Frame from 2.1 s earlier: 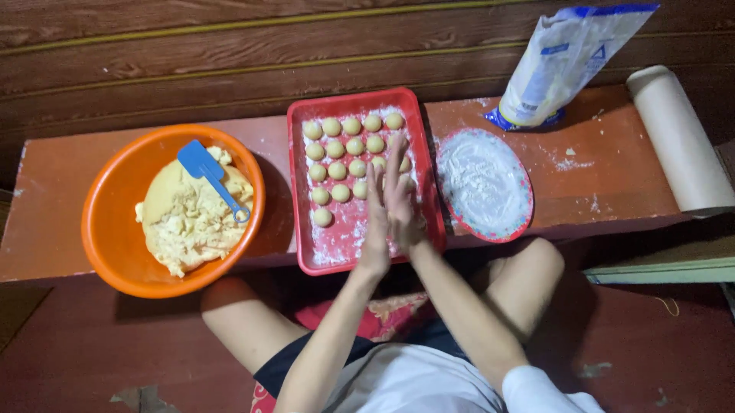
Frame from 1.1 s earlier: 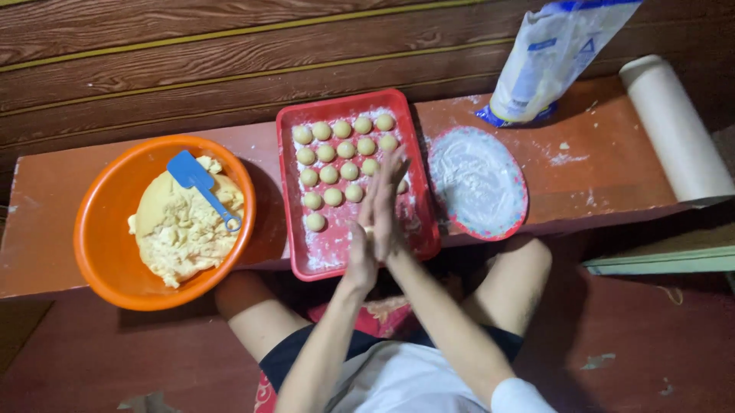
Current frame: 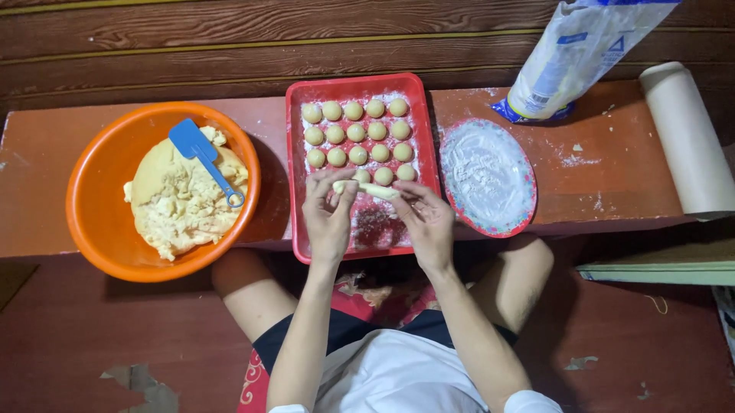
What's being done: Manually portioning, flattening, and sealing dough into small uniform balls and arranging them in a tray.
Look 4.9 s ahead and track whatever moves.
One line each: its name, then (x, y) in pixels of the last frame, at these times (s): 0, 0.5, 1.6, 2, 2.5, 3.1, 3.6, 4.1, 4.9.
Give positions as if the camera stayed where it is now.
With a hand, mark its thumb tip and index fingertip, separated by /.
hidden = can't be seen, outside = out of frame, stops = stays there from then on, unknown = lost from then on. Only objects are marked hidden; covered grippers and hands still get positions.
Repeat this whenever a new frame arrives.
small piece of pale dough: (367, 189) (367, 200) (361, 201) (354, 205) (346, 203) (353, 204) (343, 217) (365, 217) (368, 217)
left hand: (356, 183)/(353, 171) (376, 206)/(361, 183) (365, 202)/(359, 190) (361, 203)/(356, 194) (361, 208)/(351, 195) (379, 226)/(355, 197) (354, 208)/(354, 210) (348, 213)/(364, 209) (372, 222)/(379, 216)
right hand: (389, 202)/(392, 185) (365, 213)/(370, 189) (374, 216)/(383, 195) (376, 217)/(382, 195) (383, 211)/(384, 197) (391, 204)/(386, 197) (379, 218)/(370, 205) (375, 235)/(367, 229) (375, 220)/(367, 208)

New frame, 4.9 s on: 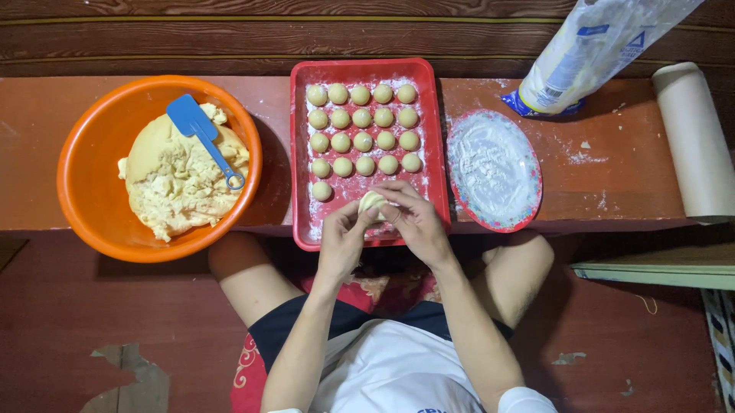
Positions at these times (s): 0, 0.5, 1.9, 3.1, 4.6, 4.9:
small piece of pale dough: (372, 204) (367, 206) (398, 197) hidden hidden hidden
left hand: (376, 209)/(384, 203) (361, 200)/(377, 210) (362, 205)/(358, 192) (361, 184)/(373, 147) (401, 190)/(403, 167) (395, 207)/(404, 179)
right hand: (380, 207)/(372, 194) (376, 210)/(374, 193) (390, 200)/(389, 184) (407, 201)/(379, 116) (415, 159)/(407, 134) (483, 169)/(483, 156)

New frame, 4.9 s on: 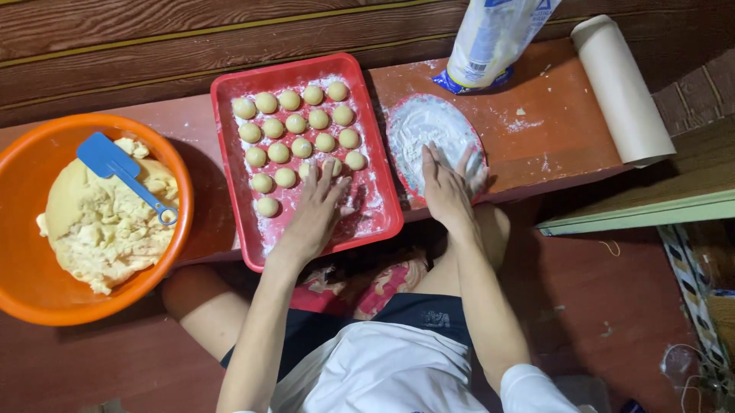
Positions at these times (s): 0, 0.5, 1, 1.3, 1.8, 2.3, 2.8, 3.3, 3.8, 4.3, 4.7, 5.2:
small piece of pale dough: hidden hidden hidden (320, 217) (307, 206) (304, 219) (301, 233) (308, 235) (315, 236) (318, 198) (312, 205) (317, 212)
left hand: (345, 210)/(348, 181) (234, 173)/(278, 121) (217, 169)/(255, 130) (219, 172)/(252, 144) (280, 170)/(281, 149) (258, 189)/(292, 152) (257, 209)/(276, 167) (270, 260)/(279, 195) (252, 203)/(269, 160) (320, 202)/(308, 168) (308, 203)/(317, 189) (310, 209)/(321, 197)
right hand: (423, 157)/(424, 144) (336, 224)/(314, 188) (306, 216)/(296, 186) (323, 228)/(320, 213) (319, 192)/(305, 175) (313, 197)/(292, 125) (274, 259)/(258, 180) (280, 257)/(265, 175) (294, 201)/(277, 156) (315, 212)/(311, 184) (313, 218)/(309, 187) (309, 225)/(305, 197)

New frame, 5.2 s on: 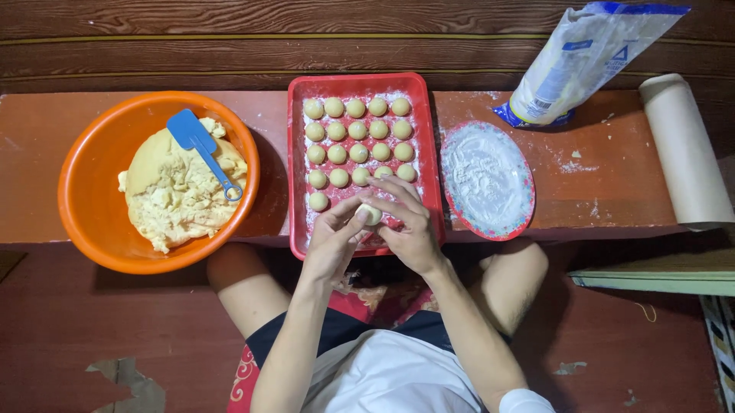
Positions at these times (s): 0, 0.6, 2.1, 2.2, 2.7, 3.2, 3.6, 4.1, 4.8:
left hand: (362, 210)/(372, 201) (358, 216)/(374, 206) (368, 213)/(364, 206) (370, 215)/(363, 202) (368, 213)/(361, 196) (348, 207)/(350, 199) (328, 211)/(324, 202) (337, 215)/(334, 215) (336, 213)/(332, 215)
right hand: (359, 225)/(362, 198) (357, 232)/(362, 201) (370, 216)/(371, 202) (372, 216)/(372, 202) (369, 215)/(373, 199) (376, 216)/(377, 201) (383, 217)/(383, 202) (382, 230)/(377, 175) (378, 221)/(383, 199)

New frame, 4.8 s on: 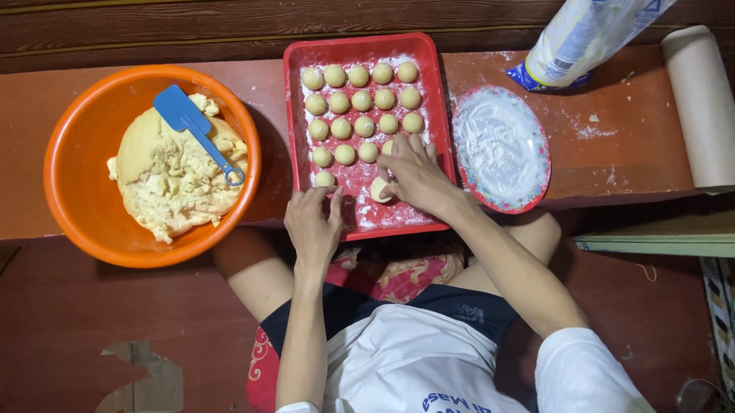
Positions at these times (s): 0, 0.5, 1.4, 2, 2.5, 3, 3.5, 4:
left hand: (340, 190)/(336, 192) (341, 190)/(337, 192) (345, 190)/(340, 193) (398, 239)/(378, 203) (431, 259)/(409, 194) (430, 257)/(411, 196) (429, 233)/(407, 192) (353, 189)/(342, 202)
right hand: (384, 196)/(388, 173) (382, 214)/(385, 168) (376, 208)/(377, 152) (378, 203)/(383, 188) (413, 173)/(411, 160) (405, 173)/(402, 168) (401, 172)/(402, 168) (387, 187)/(387, 145)

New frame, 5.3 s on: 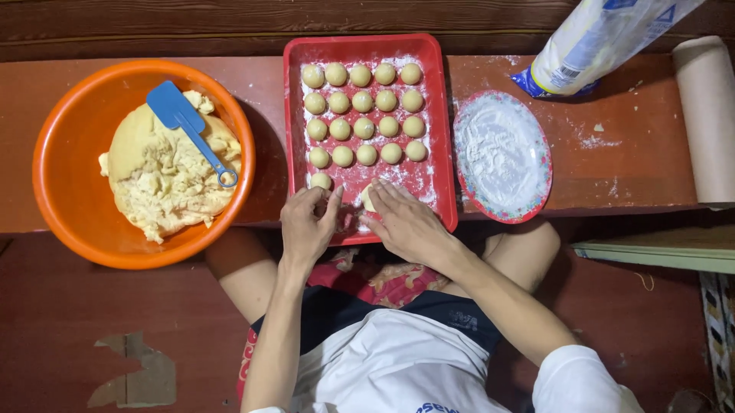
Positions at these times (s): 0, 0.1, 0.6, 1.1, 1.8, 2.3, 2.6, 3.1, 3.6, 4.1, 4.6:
right hand: (365, 220)/(372, 188) (362, 221)/(371, 187) (358, 225)/(367, 188) (361, 230)/(359, 198) (357, 233)/(369, 198) (354, 224)/(362, 194) (354, 228)/(357, 202) (370, 214)/(367, 189) (383, 196)/(382, 137) (375, 208)/(382, 148) (371, 191)/(386, 131)

